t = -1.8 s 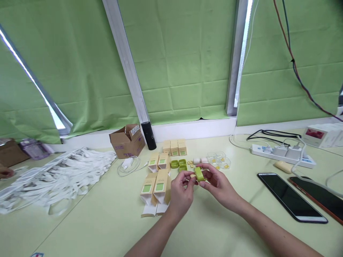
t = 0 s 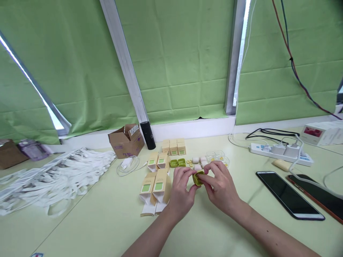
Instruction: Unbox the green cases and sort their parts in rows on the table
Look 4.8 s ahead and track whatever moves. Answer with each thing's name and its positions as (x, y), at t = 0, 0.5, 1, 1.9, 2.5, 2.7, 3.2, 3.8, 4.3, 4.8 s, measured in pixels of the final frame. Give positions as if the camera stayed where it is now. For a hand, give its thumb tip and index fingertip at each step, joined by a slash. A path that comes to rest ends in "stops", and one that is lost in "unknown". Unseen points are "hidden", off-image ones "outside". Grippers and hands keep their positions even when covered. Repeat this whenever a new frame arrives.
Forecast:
green case shell: (198, 178) (198, 179) (198, 177) (185, 167) (177, 161) (178, 162) (178, 162) (180, 160) (180, 162) (177, 158)
left hand: (194, 184)/(197, 173) (194, 183)/(198, 174) (192, 181)/(197, 171) (186, 172)/(182, 161) (179, 166)/(172, 158) (179, 165)/(172, 158) (179, 166)/(173, 159) (178, 163)/(178, 163) (177, 162)/(182, 165) (177, 161)/(178, 165)
right hand: (206, 177)/(198, 180) (206, 177)/(201, 181) (206, 176)/(202, 182) (209, 171)/(207, 175) (198, 166)/(196, 168) (192, 165)/(191, 167) (190, 164)/(189, 165) (206, 173)/(207, 176) (208, 184)/(208, 187) (208, 184)/(207, 186)

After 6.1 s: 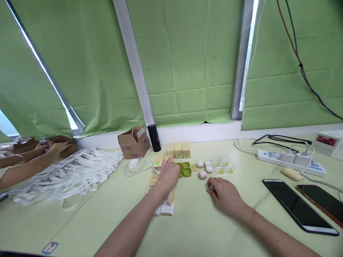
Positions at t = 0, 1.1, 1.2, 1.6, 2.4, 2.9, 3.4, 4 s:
left hand: (174, 173)/(177, 177) (197, 170)/(200, 169) (198, 170)/(200, 168) (198, 169)/(200, 168) (199, 171)/(201, 169) (199, 171)/(200, 170) (199, 165)/(196, 164) (176, 153)/(179, 149)

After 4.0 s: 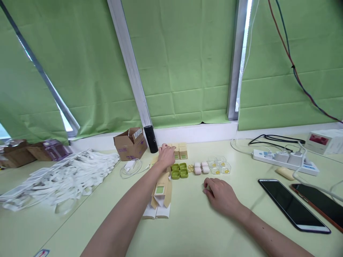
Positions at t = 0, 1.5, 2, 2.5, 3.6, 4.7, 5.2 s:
tan product box with green label: (183, 151) (195, 158) (197, 186) (198, 186) (197, 186) (194, 174) (197, 175)
left hand: (173, 154)/(175, 150) (189, 155)/(187, 149) (194, 192)/(192, 176) (187, 192)/(186, 176) (201, 197)/(192, 182) (191, 179)/(194, 179) (193, 179)/(198, 179)
right hand: (208, 189)/(207, 190) (209, 187)/(207, 187) (210, 193)/(209, 190) (211, 187)/(210, 191) (208, 179)/(206, 175) (207, 184)/(205, 173) (206, 186)/(203, 174)

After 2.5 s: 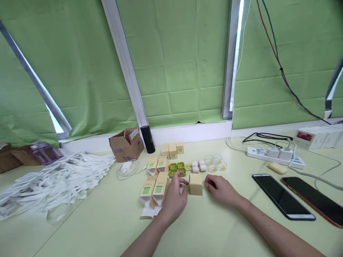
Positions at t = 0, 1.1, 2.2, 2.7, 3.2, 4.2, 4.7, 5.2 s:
tan product box with green label: (196, 184) (195, 183) (192, 172) stops
left hand: (185, 190)/(184, 175) (199, 194)/(190, 180) (189, 177)/(193, 176) (191, 177)/(196, 176) (190, 182)/(196, 176) (186, 183)/(191, 173) (190, 182)/(191, 166) (190, 184)/(188, 164)
right hand: (208, 184)/(208, 189) (206, 176)/(204, 173) (205, 181)/(203, 170) (204, 183)/(201, 171) (202, 182)/(202, 166) (198, 198)/(190, 187) (204, 177)/(199, 167) (206, 174)/(201, 172)

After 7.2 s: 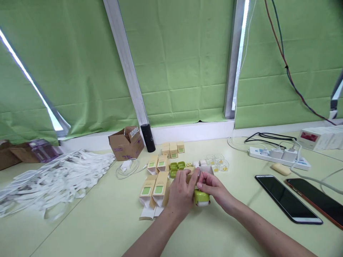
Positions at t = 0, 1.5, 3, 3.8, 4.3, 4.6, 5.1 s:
tan product box with green label: (197, 176) (183, 164) (189, 169) (200, 166) stops
green case with clear base: (202, 197) (207, 181) (204, 185) stops
left hand: (190, 182)/(197, 168) (183, 172)/(173, 156) (182, 171)/(187, 164) (188, 172)/(188, 163) (194, 178)/(189, 165) (195, 179)/(189, 166) (195, 180)/(190, 169)
right hand: (197, 182)/(203, 186) (206, 169)/(206, 173) (204, 171)/(201, 165) (205, 169)/(201, 166) (202, 170)/(202, 167) (201, 171)/(203, 166) (199, 176)/(201, 167)

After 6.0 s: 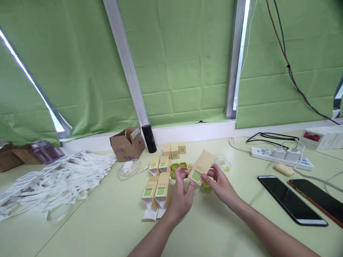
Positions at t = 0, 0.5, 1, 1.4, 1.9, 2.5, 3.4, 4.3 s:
tan product box with green label: (202, 168) (203, 167) (204, 167) (206, 165) (206, 167) (203, 173) (198, 180) (183, 158)
left hand: (193, 179)/(187, 169) (194, 178)/(189, 169) (192, 184)/(190, 169) (193, 185)/(206, 176) (196, 182)/(195, 174) (200, 179)/(199, 176) (183, 185)/(190, 189) (183, 168)/(178, 175)
right hand: (203, 173)/(204, 167) (204, 172)/(206, 168) (210, 166)/(207, 168) (211, 166)/(205, 174) (210, 165)/(202, 165) (207, 170)/(201, 172) (222, 157)/(212, 160) (222, 157)/(213, 160)

